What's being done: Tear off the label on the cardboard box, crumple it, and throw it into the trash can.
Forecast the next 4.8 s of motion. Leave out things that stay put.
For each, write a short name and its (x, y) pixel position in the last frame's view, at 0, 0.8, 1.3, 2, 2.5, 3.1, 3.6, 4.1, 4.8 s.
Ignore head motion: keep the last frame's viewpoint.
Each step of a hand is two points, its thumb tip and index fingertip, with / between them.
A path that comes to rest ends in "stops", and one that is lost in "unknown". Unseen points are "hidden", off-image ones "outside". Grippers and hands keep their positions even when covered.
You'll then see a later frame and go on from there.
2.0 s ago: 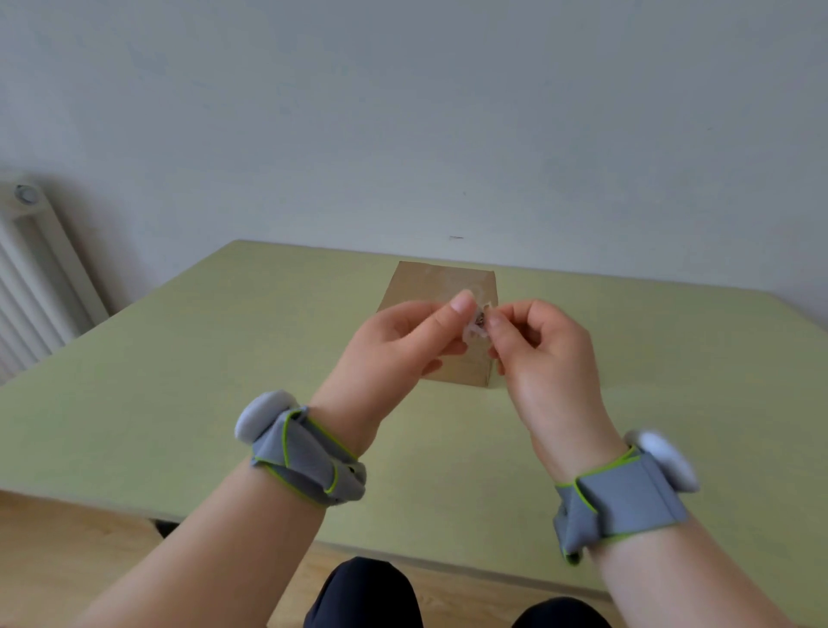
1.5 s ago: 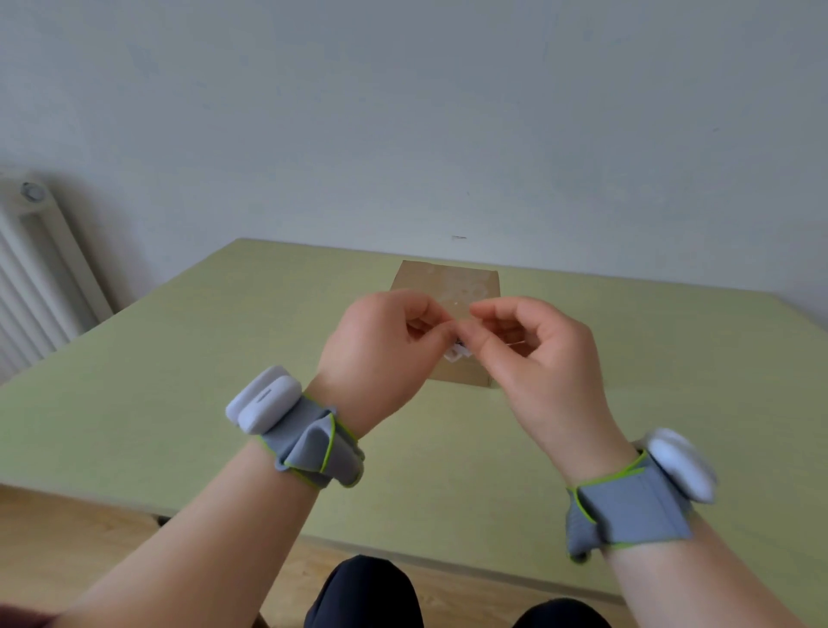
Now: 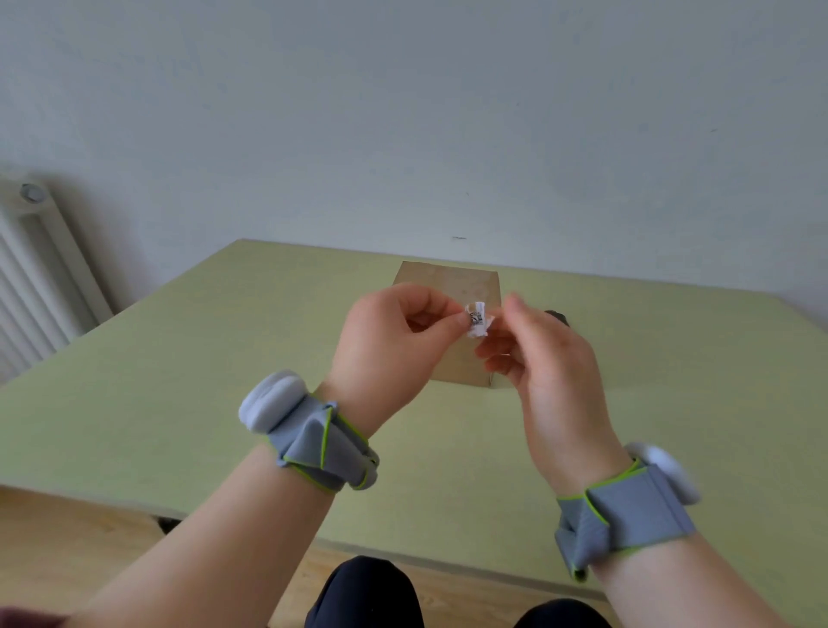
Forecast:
small white paper label: (477, 319) (495, 335) (447, 304) (475, 315) (464, 327) (451, 341) (476, 342) (465, 337) (462, 320)
left hand: (466, 312)/(467, 322) (493, 319)/(493, 326) (444, 302)/(439, 305) (471, 318)/(469, 331) (478, 313)/(472, 322) (456, 317)/(457, 320) (479, 337)/(468, 330) (475, 336)/(467, 339) (467, 330)/(465, 313)
right hand: (505, 298)/(473, 321) (489, 311)/(487, 325) (472, 307)/(458, 309) (474, 314)/(471, 328) (482, 328)/(498, 332) (459, 339)/(445, 336) (473, 324)/(469, 330) (468, 332)/(452, 331) (459, 313)/(449, 315)

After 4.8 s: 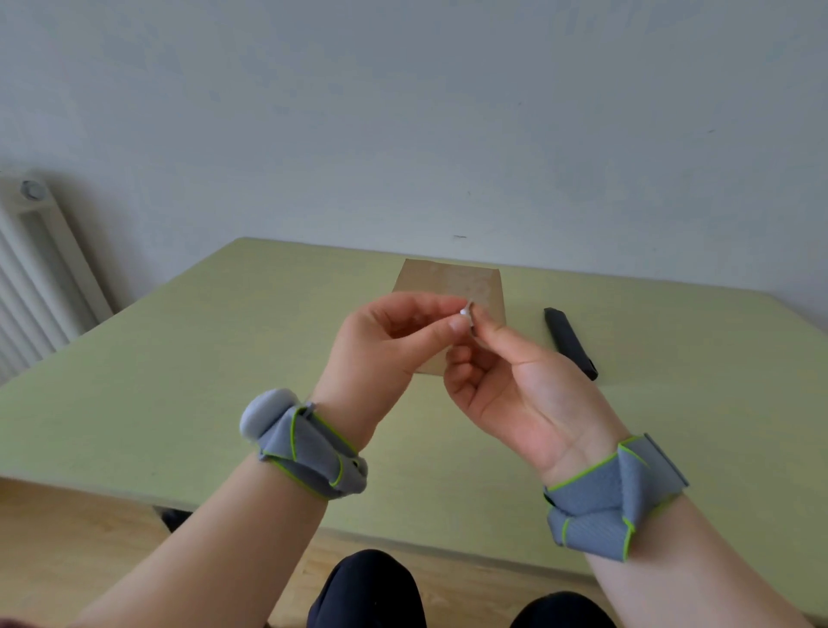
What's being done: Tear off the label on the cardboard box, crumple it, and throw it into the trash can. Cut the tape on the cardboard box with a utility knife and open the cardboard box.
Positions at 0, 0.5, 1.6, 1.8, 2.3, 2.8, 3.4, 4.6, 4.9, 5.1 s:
small white paper label: (467, 315) (459, 344) (272, 384) (196, 411) outside outside hidden hidden hidden hidden
left hand: (472, 324)/(470, 308) (455, 328)/(456, 331) (262, 383)/(266, 386) (181, 411)/(188, 417) outside outside outside (368, 366)/(369, 341) (457, 343)/(451, 294) (481, 337)/(481, 288)
right hand: (465, 308)/(455, 310) (462, 329)/(451, 325) (276, 374)/(263, 389) (200, 409)/(187, 422) outside outside outside (417, 371)/(413, 356) (486, 352)/(507, 313) (487, 355)/(507, 316)

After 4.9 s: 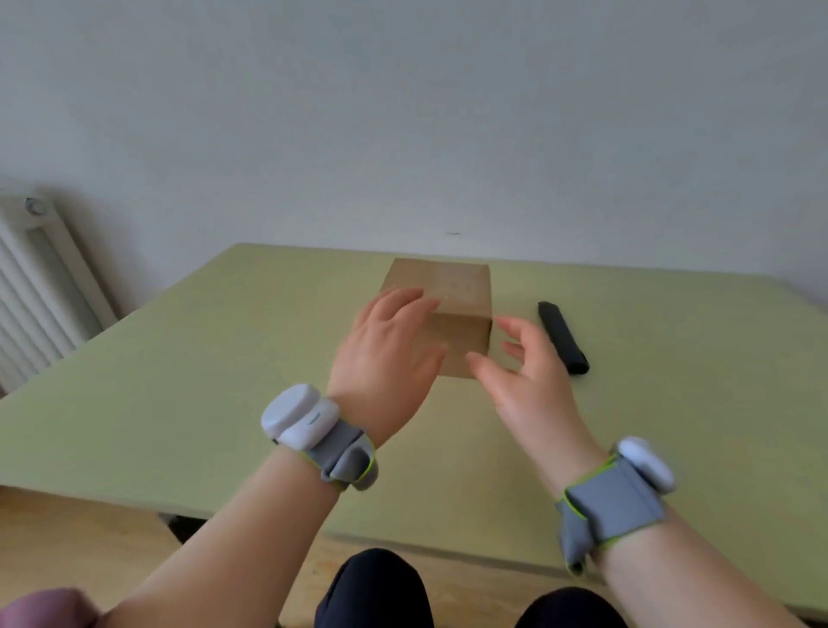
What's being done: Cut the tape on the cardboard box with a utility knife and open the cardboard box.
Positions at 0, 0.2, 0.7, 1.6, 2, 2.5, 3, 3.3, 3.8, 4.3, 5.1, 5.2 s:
brown cardboard box: (437, 315) (437, 315) (440, 319) (456, 324) (457, 323) (461, 325) (476, 287) (497, 306) (427, 274) (438, 278) (413, 299) (412, 304)
black utility knife: (563, 337) (563, 337) (553, 317) (578, 331) (573, 327) (558, 316) (579, 284) (603, 272) (532, 285) (511, 315) (515, 331) (517, 335)
left hand: (440, 342)/(433, 293) (465, 335)/(465, 285) (503, 345)/(468, 314) (437, 341)/(459, 305) (435, 340)/(459, 304) (431, 337)/(459, 301) (497, 354)/(499, 210) (485, 351)/(480, 211) (475, 308)/(401, 203) (472, 317)/(425, 207) (462, 323)/(445, 256) (458, 332)/(445, 262)
right hand: (470, 349)/(491, 310) (471, 353)/(492, 313) (527, 356)/(542, 329) (580, 345)/(559, 333) (579, 327)/(561, 329) (553, 317)/(558, 320) (578, 278)/(575, 286) (601, 262)/(597, 274) (532, 319)/(524, 294) (508, 348)/(507, 298) (515, 352)/(508, 306) (514, 351)/(507, 312)

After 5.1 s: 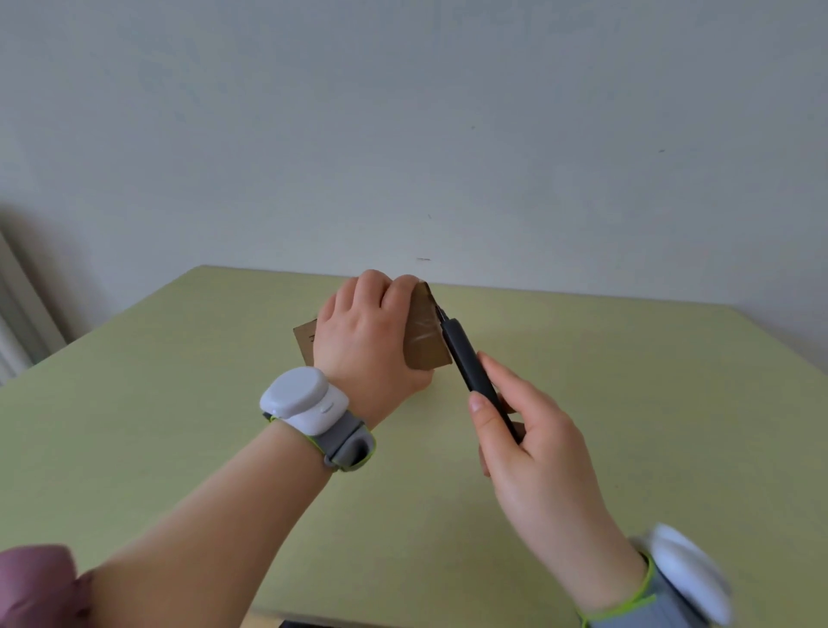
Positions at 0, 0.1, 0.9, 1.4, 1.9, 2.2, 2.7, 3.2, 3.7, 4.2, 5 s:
brown cardboard box: (379, 330) (378, 335) (374, 322) (375, 309) (377, 307) (375, 304) (377, 299) (366, 305) (335, 321) (336, 335) (393, 340)
black utility knife: (476, 374) (478, 378) (481, 378) (471, 382) (456, 375) (451, 372) (462, 373) (455, 378) (462, 378) (459, 388) (493, 342)
left hand: (425, 361)/(408, 290) (421, 369)/(408, 296) (414, 351)/(410, 287) (418, 346)/(410, 281) (424, 338)/(407, 281) (428, 331)/(403, 277) (422, 325)/(400, 274) (407, 334)/(391, 281) (384, 310)/(381, 262) (375, 350)/(373, 295) (427, 379)/(429, 313)
right hand: (473, 400)/(469, 347) (474, 397)/(469, 354) (477, 395)/(464, 393) (465, 398)/(465, 354) (450, 392)/(468, 333) (434, 388)/(451, 333) (448, 390)/(458, 333) (445, 390)/(427, 354) (444, 392)/(453, 350) (442, 384)/(438, 382) (479, 322)/(485, 321)

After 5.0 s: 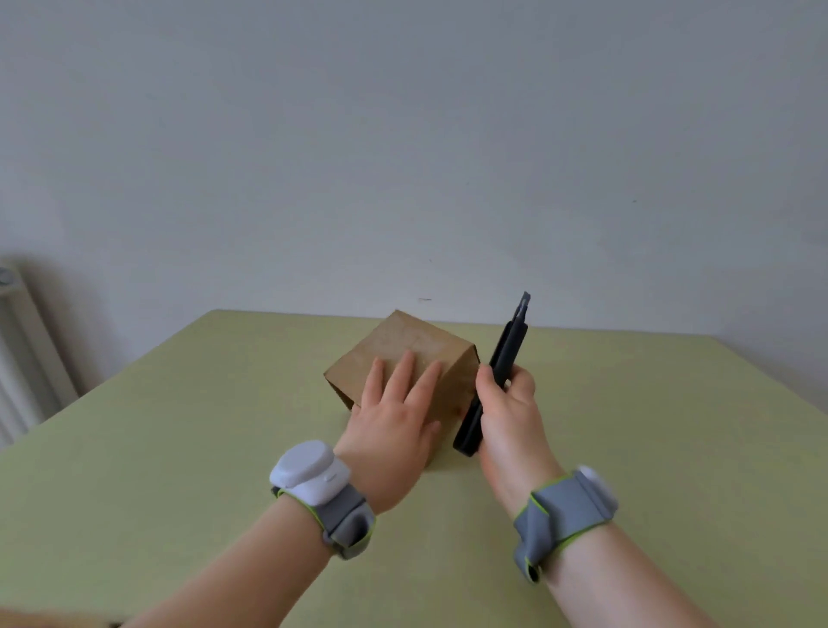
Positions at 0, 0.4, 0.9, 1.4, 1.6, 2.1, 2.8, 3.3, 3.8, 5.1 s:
brown cardboard box: (404, 379) (423, 349) (429, 354) (427, 356) (416, 356) (422, 365) (426, 360) (425, 362) (421, 346) (439, 339)
black utility knife: (494, 378) (489, 359) (489, 395) (477, 385) (489, 354) (484, 375) (489, 410) (479, 385) (473, 408) (535, 373)
left hand: (436, 414)/(435, 354) (461, 439)/(451, 387) (416, 389)/(416, 323) (419, 388)/(375, 331) (423, 428)/(398, 312) (417, 407)/(420, 330) (404, 389)/(419, 322) (386, 397)/(407, 324) (396, 386)/(398, 312) (418, 310)/(387, 296)
right hand: (481, 361)/(485, 360) (466, 368)/(475, 349) (478, 387)/(475, 386) (466, 378)/(467, 378) (477, 349)/(475, 347) (473, 371)/(463, 369) (483, 403)/(472, 372) (475, 380)/(455, 364) (469, 406)/(447, 385) (526, 360)/(520, 364)

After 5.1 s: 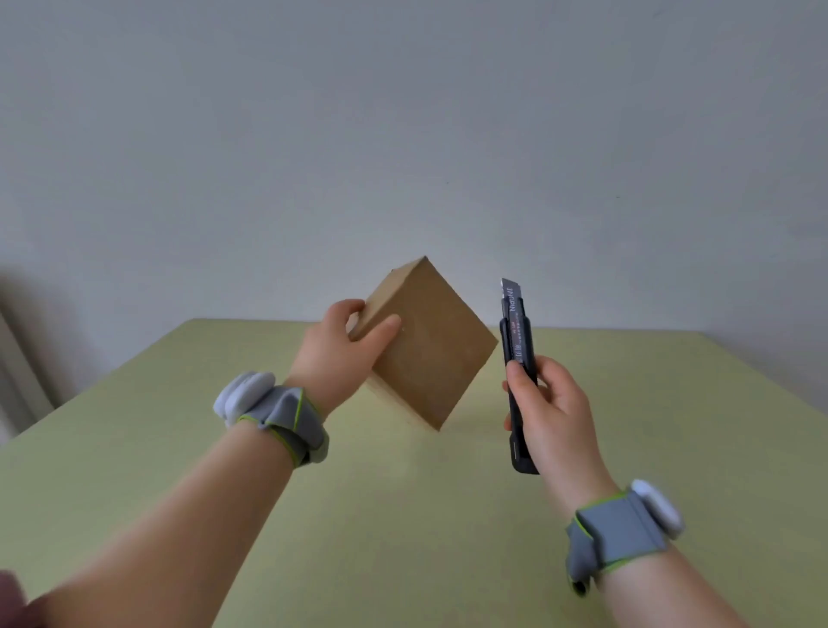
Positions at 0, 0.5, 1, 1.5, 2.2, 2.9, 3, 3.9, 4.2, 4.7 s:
brown cardboard box: (420, 342) (430, 375) (448, 358) (407, 375) (395, 364) (391, 367) (390, 363) (383, 357) (382, 365) (395, 364)
black utility knife: (520, 375) (511, 365) (529, 336) (485, 391) (482, 406) (485, 408) (483, 411) (492, 425) stops
left hand: (397, 313)/(367, 299) (393, 332)/(390, 391) (451, 379)/(401, 310) (445, 416)/(427, 328) (411, 409)/(396, 325) (405, 413)/(395, 327) (404, 409)/(394, 323) (412, 396)/(399, 322) (412, 401)/(407, 323) (380, 401)/(364, 316)
right hand: (510, 362)/(504, 366) (453, 396)/(488, 351) (473, 359)/(509, 331) (479, 374)/(471, 393) (478, 396)/(466, 371) (481, 397)/(460, 374) (475, 397)/(454, 379) (488, 420)/(472, 405) (487, 405)/(474, 394) (482, 405)/(469, 393)

